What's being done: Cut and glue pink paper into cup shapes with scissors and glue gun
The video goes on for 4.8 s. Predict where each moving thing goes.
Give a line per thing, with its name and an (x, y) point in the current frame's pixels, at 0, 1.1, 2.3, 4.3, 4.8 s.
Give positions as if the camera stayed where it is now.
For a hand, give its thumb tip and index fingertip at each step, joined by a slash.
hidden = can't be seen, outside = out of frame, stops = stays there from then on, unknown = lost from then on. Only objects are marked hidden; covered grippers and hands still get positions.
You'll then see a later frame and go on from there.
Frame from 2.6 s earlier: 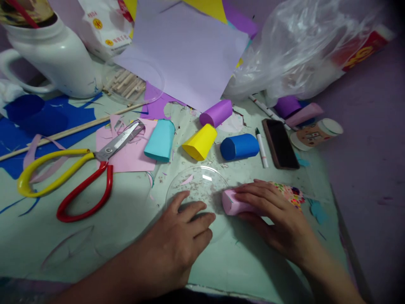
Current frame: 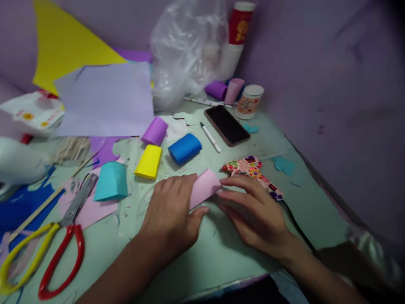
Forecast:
pink paper cup: (202, 188) (199, 187) (187, 184) stops
floral hot glue gun: (249, 170) (249, 170) (257, 168) hidden (236, 205)
left hand: (202, 202)/(197, 177) (196, 196)/(187, 177) (188, 195)/(176, 176) (187, 200)/(180, 179) (188, 200)/(181, 179)
right hand: (229, 205)/(217, 198) (218, 230)/(205, 225) (256, 191)/(254, 176) unknown

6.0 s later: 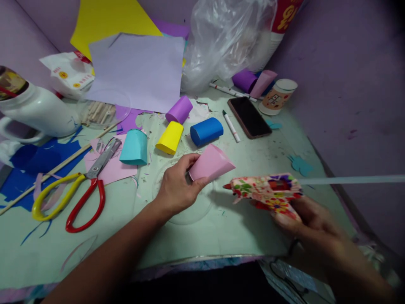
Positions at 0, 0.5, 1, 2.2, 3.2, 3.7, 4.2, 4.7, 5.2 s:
pink paper cup: (211, 165) (218, 171) (223, 173) (230, 175) (228, 175) (228, 175) (224, 175) stops
floral hot glue gun: (269, 193) (285, 161) (278, 157) (272, 159) stops
left hand: (207, 178)/(201, 158) (216, 185)/(208, 163) (221, 188)/(214, 166) (184, 188)/(191, 177) (185, 188)/(191, 177) (185, 189)/(191, 176) (183, 188)/(190, 175) (188, 186)/(198, 166) (148, 165)/(151, 159)
right hand: (273, 210)/(264, 197) (284, 173)/(281, 173) (263, 176)/(266, 162) (224, 184)/(226, 178) (221, 183)/(224, 178) (221, 186)/(224, 176) (240, 175)/(244, 159) (264, 163)/(267, 157) (219, 134)/(210, 114)

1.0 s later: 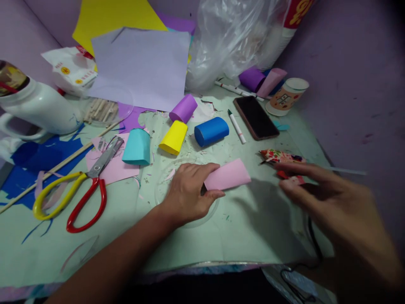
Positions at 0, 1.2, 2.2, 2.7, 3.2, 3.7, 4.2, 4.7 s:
pink paper cup: (227, 176) (235, 177) (233, 177) (233, 177) (229, 177) stops
dark blue paper cup: (211, 132) (211, 132) (211, 132) (211, 132) (211, 132) (211, 132) (211, 132) (203, 128)
left hand: (226, 192)/(218, 169) (186, 190)/(193, 178) (187, 190)/(194, 178) (188, 191)/(194, 178) (186, 190)/(193, 177) (191, 189)/(202, 168) (150, 166)/(153, 160) (151, 172)/(153, 175)
right hand: (270, 180)/(273, 165) (228, 187)/(230, 180) (225, 186)/(228, 180) (225, 189)/(228, 179) (245, 179)/(249, 162) (272, 167)/(275, 161) (224, 135)/(215, 114) (206, 139)/(195, 117)

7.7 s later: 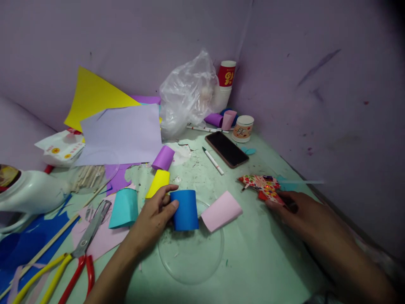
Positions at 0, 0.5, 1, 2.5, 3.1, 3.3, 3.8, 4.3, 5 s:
pink paper cup: (221, 212) (221, 212) (222, 214) (216, 213) (221, 214) (221, 213) (221, 213) (221, 213) (213, 206)
dark blue paper cup: (184, 210) (191, 201) (207, 197) (202, 195) (181, 194) (180, 194) (179, 185) (181, 183) (173, 186)
yellow paper cup: (159, 182) (159, 182) (159, 182) (159, 182) (159, 182) (157, 183) (152, 180) (150, 179) (153, 180)
left hand: (180, 199)/(178, 190) (191, 191)/(192, 175) (204, 185)/(206, 174) (203, 201)/(197, 184) (184, 205)/(168, 190) (172, 201)/(163, 189) (184, 189)/(170, 178) (186, 189)/(171, 173) (228, 209)/(210, 180)
right hand: (269, 198)/(274, 195) (249, 219)/(247, 202) (234, 219)/(228, 208) (231, 214)/(224, 206) (235, 214)/(234, 200) (254, 205)/(253, 193) (264, 197)/(270, 199) (276, 195)/(277, 190) (276, 231)/(270, 208)

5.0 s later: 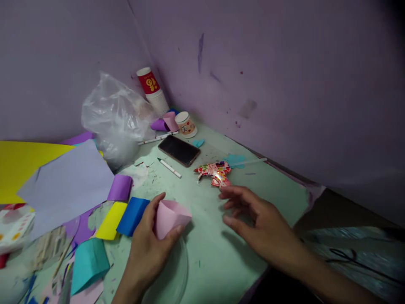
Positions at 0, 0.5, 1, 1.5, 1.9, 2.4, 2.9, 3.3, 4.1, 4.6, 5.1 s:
pink paper cup: (171, 220) (165, 230) (162, 232) (158, 238) (160, 238) (164, 227) (168, 225) (171, 220) (178, 213) (183, 211) (182, 213)
left hand: (181, 217)/(164, 194) (174, 234)/(154, 212) (167, 237)/(155, 219) (152, 240)/(150, 239) (149, 238)/(149, 234) (152, 237)/(147, 219) (119, 237)/(119, 222) (129, 233)/(125, 218) (173, 251)/(170, 230) (173, 256)/(171, 233) (173, 255)/(172, 234)
right hand: (222, 218)/(217, 197) (189, 252)/(189, 231) (174, 231)/(171, 224) (164, 236)/(159, 235) (163, 230)/(161, 234) (171, 226)/(164, 206) (173, 223)/(172, 227) (177, 213)/(174, 212) (182, 208)/(186, 206) stops

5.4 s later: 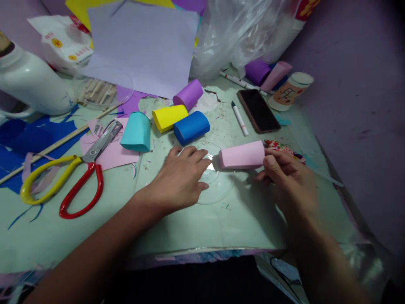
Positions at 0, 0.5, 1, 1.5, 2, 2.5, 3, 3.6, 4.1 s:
pink paper cup: (242, 155) (226, 152) (221, 155) (223, 156) (236, 170) (239, 174) (238, 170) (236, 169) (234, 172)
left hand: (206, 182)/(212, 163) (231, 158)/(227, 141) (227, 160)/(226, 147) (224, 157)/(219, 140) (191, 189)/(202, 179) (188, 190)/(203, 179) (190, 191)/(203, 179) (192, 188)/(204, 180) (184, 132)/(179, 140)
right hand: (259, 155)/(258, 152) (255, 168)/(251, 149) (257, 177)/(243, 156) (255, 179)/(242, 154) (254, 198)/(234, 173) (247, 193)/(242, 195) (246, 190)/(230, 181) (254, 186)/(241, 172) (283, 166)/(286, 173)

